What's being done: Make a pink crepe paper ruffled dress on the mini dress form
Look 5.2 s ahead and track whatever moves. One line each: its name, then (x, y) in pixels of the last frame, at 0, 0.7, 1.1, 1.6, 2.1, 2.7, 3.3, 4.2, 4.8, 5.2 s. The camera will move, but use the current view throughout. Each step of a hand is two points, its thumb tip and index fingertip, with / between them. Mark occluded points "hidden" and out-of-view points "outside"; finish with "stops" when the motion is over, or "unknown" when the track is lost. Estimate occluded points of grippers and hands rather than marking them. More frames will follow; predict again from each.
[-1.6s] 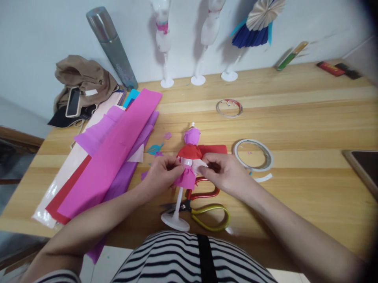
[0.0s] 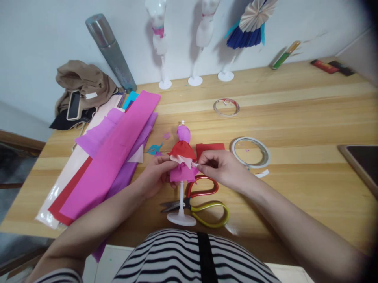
mini dress form in purple, red and pink paper dress: (182, 164) (175, 164) (173, 165) (172, 165) (168, 169) (169, 169) (167, 170) (172, 168) stops
left hand: (183, 163)/(180, 167) (171, 163)/(171, 164) (168, 169)/(162, 172) (162, 161)/(172, 167) (172, 173)/(172, 170) (168, 174)/(167, 175) (162, 168)/(167, 176) (173, 166)/(167, 174) (173, 163)/(172, 171) (175, 165)/(172, 170)
right hand: (195, 167)/(202, 172) (188, 168)/(188, 166) (186, 165)/(180, 166) (181, 160)/(183, 164) (164, 168)/(166, 169) (164, 155)/(167, 159) (161, 157)/(167, 161) (165, 155)/(168, 160) stops

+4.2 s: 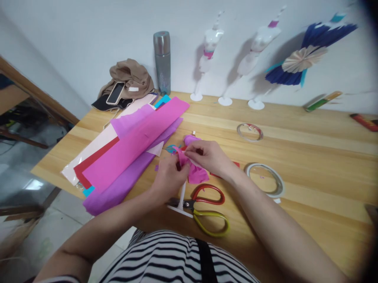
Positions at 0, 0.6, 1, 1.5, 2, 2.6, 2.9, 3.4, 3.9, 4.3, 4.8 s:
right hand: (185, 153)/(186, 159) (185, 152)/(187, 158) (185, 152)/(186, 158) (200, 157)/(202, 161) (199, 156)/(204, 159) (201, 160)/(201, 166) (203, 160)/(202, 164) (202, 161)/(200, 166) (196, 162)/(199, 168) (195, 159)/(202, 163) (190, 159)/(200, 165)

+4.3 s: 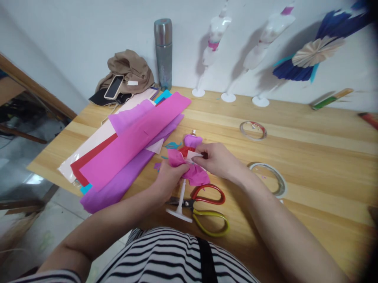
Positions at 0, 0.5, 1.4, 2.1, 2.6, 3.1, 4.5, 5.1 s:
left hand: (191, 164)/(187, 169) (188, 161)/(183, 164) (188, 161)/(182, 165) (187, 157)/(181, 162) (189, 159)/(184, 164) (183, 154)/(180, 166) (185, 172)/(187, 181) (183, 179)/(192, 179)
right hand: (196, 158)/(203, 162) (190, 158)/(201, 164) (190, 157)/(199, 163) (184, 154)/(200, 163) (193, 162)/(199, 166) (195, 159)/(193, 163) (203, 136)/(205, 136) (194, 169)/(187, 172)

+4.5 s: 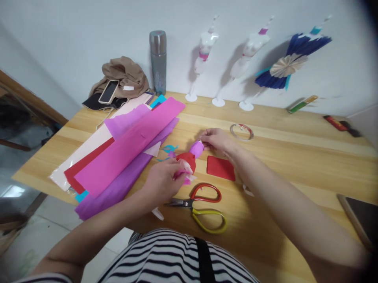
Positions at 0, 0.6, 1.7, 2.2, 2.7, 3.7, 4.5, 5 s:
left hand: (184, 173)/(186, 182) (182, 180)/(190, 180) (184, 173)/(185, 179) (182, 172)/(193, 171) (182, 171)/(188, 176) (185, 169)/(188, 172) (184, 166)/(180, 170) (185, 165)/(180, 167)
right hand: (197, 139)/(200, 138) (192, 170)/(186, 173) (192, 165)/(194, 168) (193, 171)/(186, 170) (194, 168)/(193, 174) (190, 168)/(191, 161) (193, 166)/(193, 168) (190, 170)/(189, 163)

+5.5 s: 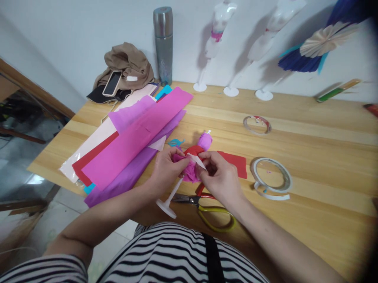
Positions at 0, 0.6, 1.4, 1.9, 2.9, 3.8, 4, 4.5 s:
left hand: (194, 160)/(186, 160) (196, 162)/(191, 159) (196, 157)/(186, 156) (197, 157)/(186, 159) (195, 156)/(188, 158) (188, 167)/(187, 163) (188, 165)/(187, 161) (191, 159)/(187, 161)
right hand: (199, 168)/(197, 159) (198, 163)/(199, 166) (200, 159)/(203, 171) (199, 160)/(203, 171) (200, 159)/(201, 167) (205, 163)/(192, 167) (204, 162)/(191, 165) (197, 163)/(196, 169)

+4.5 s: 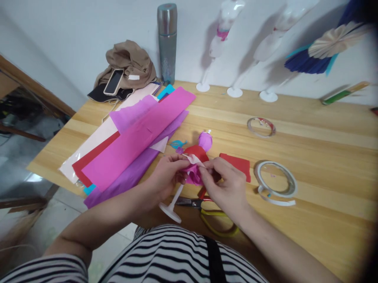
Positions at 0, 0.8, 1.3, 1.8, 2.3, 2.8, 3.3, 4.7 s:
mini dress form in purple, red and pink paper dress: (191, 167) (194, 169) (201, 170) (201, 170) (201, 169) stops
left hand: (195, 161)/(191, 164) (200, 167)/(197, 169) (209, 172)/(205, 175) (208, 170)/(202, 172) (204, 169)/(197, 168) (187, 152)/(191, 166) (198, 160)/(196, 173) (198, 193)/(193, 193)
right hand: (200, 166)/(200, 173) (201, 165)/(196, 169) (212, 157)/(216, 166) (209, 156)/(211, 162) (212, 158)/(211, 157) (215, 161)/(215, 158) (211, 168)/(215, 174) (224, 191)/(234, 206)

